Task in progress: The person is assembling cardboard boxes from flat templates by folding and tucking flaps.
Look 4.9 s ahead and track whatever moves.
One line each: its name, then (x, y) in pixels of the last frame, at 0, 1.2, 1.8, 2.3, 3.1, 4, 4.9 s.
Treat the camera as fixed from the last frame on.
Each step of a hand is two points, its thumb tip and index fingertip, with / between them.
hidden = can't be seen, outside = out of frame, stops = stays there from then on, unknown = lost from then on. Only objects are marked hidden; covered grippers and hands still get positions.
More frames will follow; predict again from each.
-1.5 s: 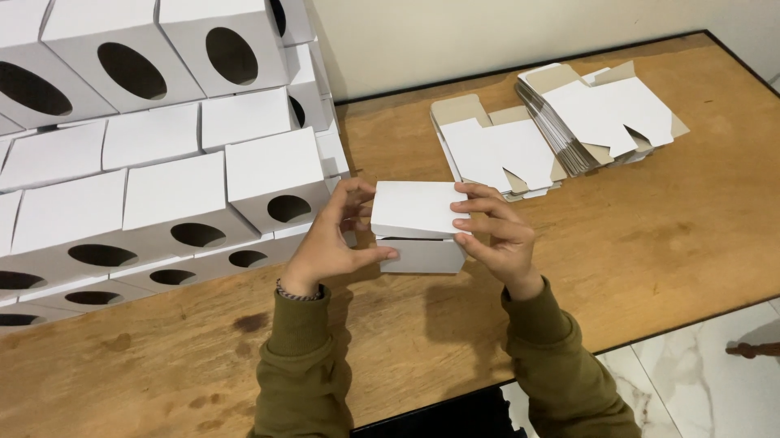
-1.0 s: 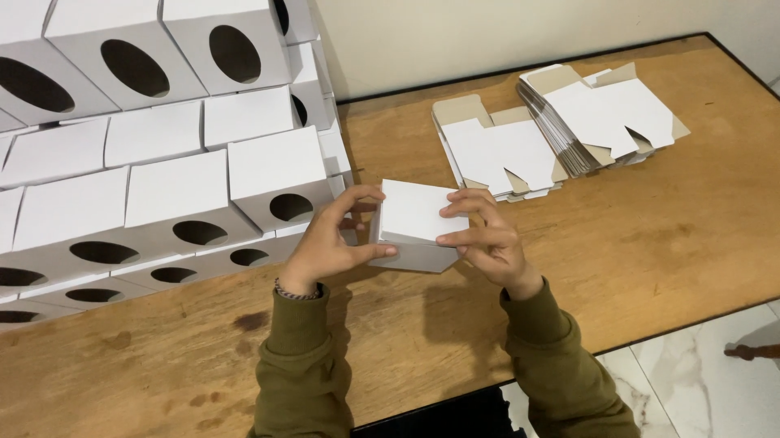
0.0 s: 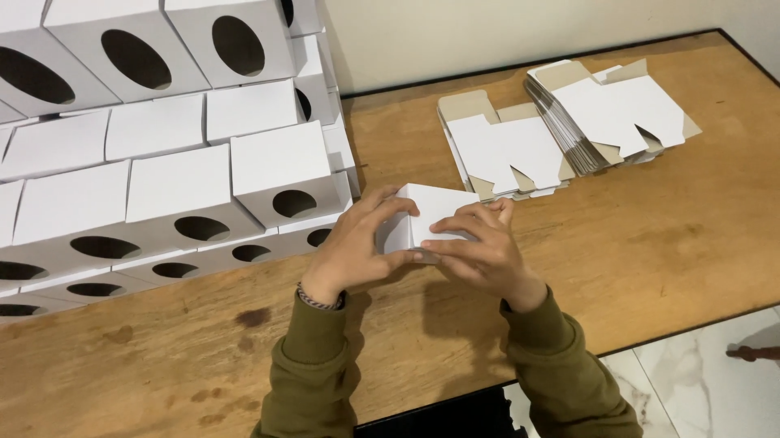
white cardboard box with oval window: (433, 220) (447, 210) (481, 161) (465, 201) (263, 148) outside outside
left hand: (418, 259)/(419, 215) (412, 233)/(406, 204) (450, 222)/(422, 166) (417, 214)/(404, 173) (292, 178)/(276, 169) outside outside
right hand: (433, 254)/(424, 250) (456, 236)/(461, 227) (449, 217)/(519, 159) (514, 222)/(518, 165) (311, 140)/(320, 100) outside outside

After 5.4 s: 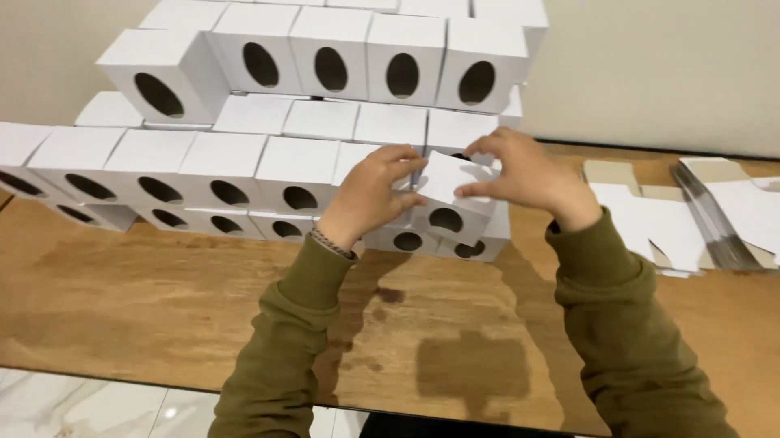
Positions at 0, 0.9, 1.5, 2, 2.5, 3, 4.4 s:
white cardboard box with oval window: (456, 197) (539, 196) (509, 192) stops
white cardboard box template with oval window: (652, 225) (652, 225) (591, 206) (603, 222) (678, 168) (576, 149) (553, 225)
left hand: (419, 201)/(425, 165) (505, 201)/(514, 182) (694, 263)/(661, 230) (697, 281)/(672, 244) outside/(772, 196) (670, 270)/(759, 242) (662, 343)/(688, 293)
right hand: (464, 195)/(466, 158) (569, 220)/(576, 179) (704, 263)/(722, 256) (689, 275)/(706, 275) outside (731, 271)/outside (699, 296)/(735, 285)

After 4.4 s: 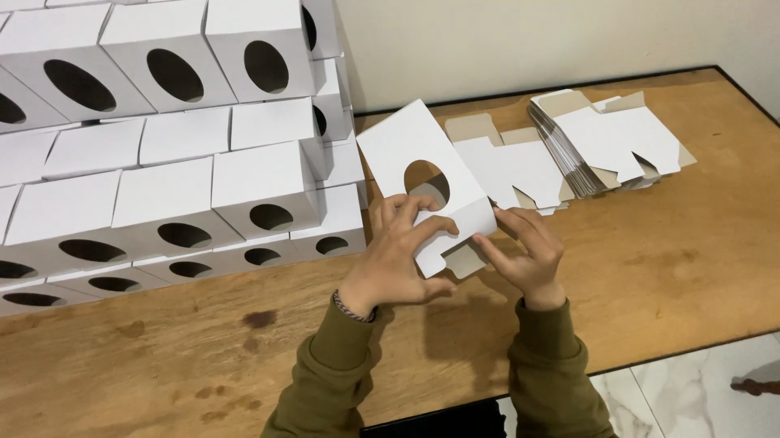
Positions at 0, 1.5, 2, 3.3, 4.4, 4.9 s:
white cardboard box template with oval window: (429, 189) (455, 189) (452, 192) (445, 192) (447, 209) (456, 203)
left hand: (454, 288)/(456, 234) (424, 215)/(437, 210) (432, 219)/(437, 214) (449, 227)/(460, 198) (435, 259)/(448, 200) (438, 265)/(454, 206)
right hand: (477, 230)/(496, 210) (483, 221)/(482, 214) (488, 219)/(488, 210) (496, 220)/(497, 204) (495, 244)/(478, 234) (485, 231)/(498, 208)

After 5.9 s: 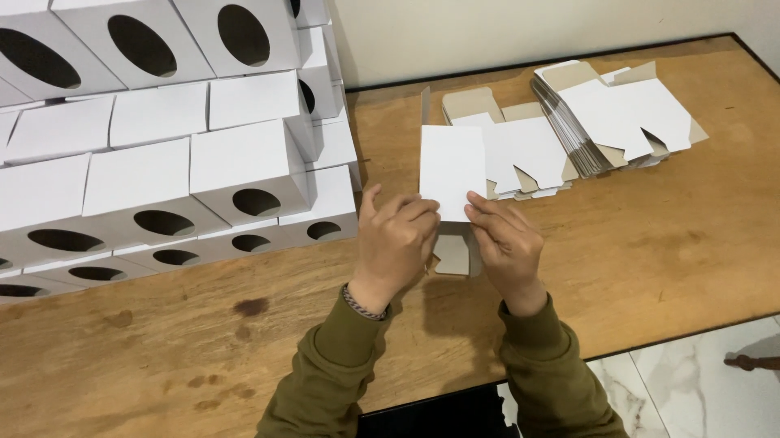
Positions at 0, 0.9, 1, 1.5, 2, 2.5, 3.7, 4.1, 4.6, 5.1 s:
white cardboard box template with oval window: (452, 183) (456, 201) (456, 204) (447, 207) (442, 197) (458, 191) (432, 193) (442, 189) (431, 200) (435, 203)
left hand: (435, 215)/(439, 220) (419, 225)/(432, 185) (419, 234)/(441, 174) (417, 230)/(442, 194) (409, 220)/(424, 198) (446, 223)/(428, 223) (422, 212)/(421, 218) (411, 204)/(412, 209) (434, 207)/(404, 183) (432, 247)/(428, 177)
right hand: (471, 213)/(464, 210) (486, 213)/(496, 207) (474, 215)/(487, 213) (474, 228)/(474, 220) (480, 225)/(459, 219) (473, 209)/(476, 200) (482, 203)/(479, 197) (463, 216)/(483, 195) (463, 223)/(460, 216) (457, 225)/(456, 221)

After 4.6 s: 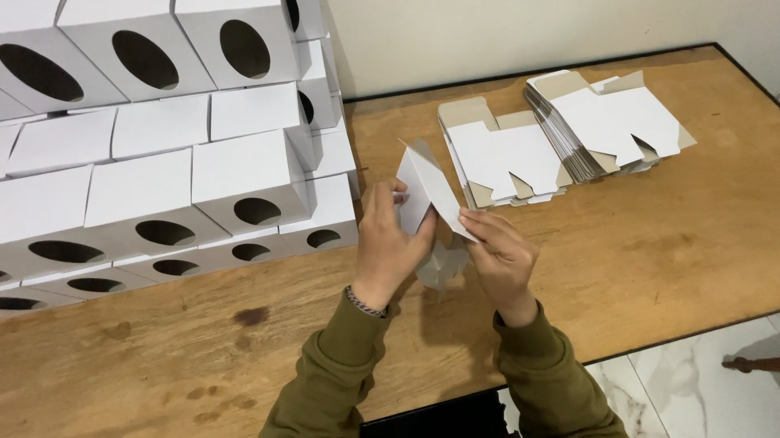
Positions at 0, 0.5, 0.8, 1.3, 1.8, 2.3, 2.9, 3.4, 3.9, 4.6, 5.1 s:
white cardboard box template with oval window: (430, 204) (435, 208) (439, 213) (423, 203) (457, 214) (463, 210) (447, 200) (441, 196) (446, 188) (437, 184) (451, 186)
left hand: (433, 212)/(404, 188) (432, 251)/(427, 182) (428, 254)/(467, 182) (421, 230)/(456, 183) (413, 242)/(455, 210) (446, 262)/(465, 239) (427, 222)/(434, 209) (428, 216)/(436, 211) (403, 204)/(406, 201) (421, 214)/(385, 186) (433, 213)/(399, 181)
right hand: (463, 227)/(459, 220) (457, 229)/(455, 225) (477, 220)/(484, 206) (455, 254)/(466, 194) (505, 205)/(481, 207) (479, 206)/(493, 194) (459, 216)/(456, 212) (474, 209)/(471, 197) (476, 219)/(487, 191) (480, 224)/(477, 198) (498, 216)/(494, 192)

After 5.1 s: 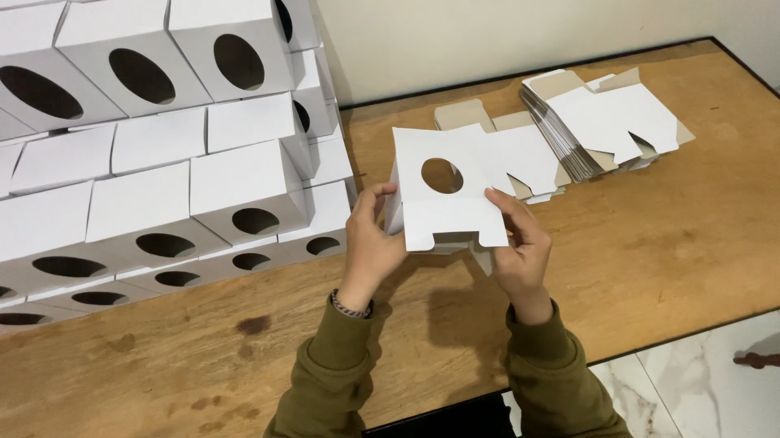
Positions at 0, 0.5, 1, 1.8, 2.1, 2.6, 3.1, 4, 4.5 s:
white cardboard box template with oval window: (446, 191) (449, 196) (429, 200) (438, 171) (413, 172) (437, 196) (418, 197) (412, 194) (424, 200)
left hand: (429, 219)/(395, 188) (392, 220)/(406, 190) (385, 215)/(386, 184) (413, 230)/(415, 169) (436, 216)/(428, 177) (432, 209)/(420, 174) (429, 211)/(419, 173) (428, 217)/(414, 177) (421, 202)/(399, 167)
right hand: (494, 219)/(489, 196) (490, 229)/(494, 211) (478, 224)/(460, 224) (456, 233)/(477, 199) (455, 232)/(458, 209) (480, 216)/(472, 223) (457, 228)/(449, 229) (452, 230)/(440, 227) (466, 223)/(457, 215)

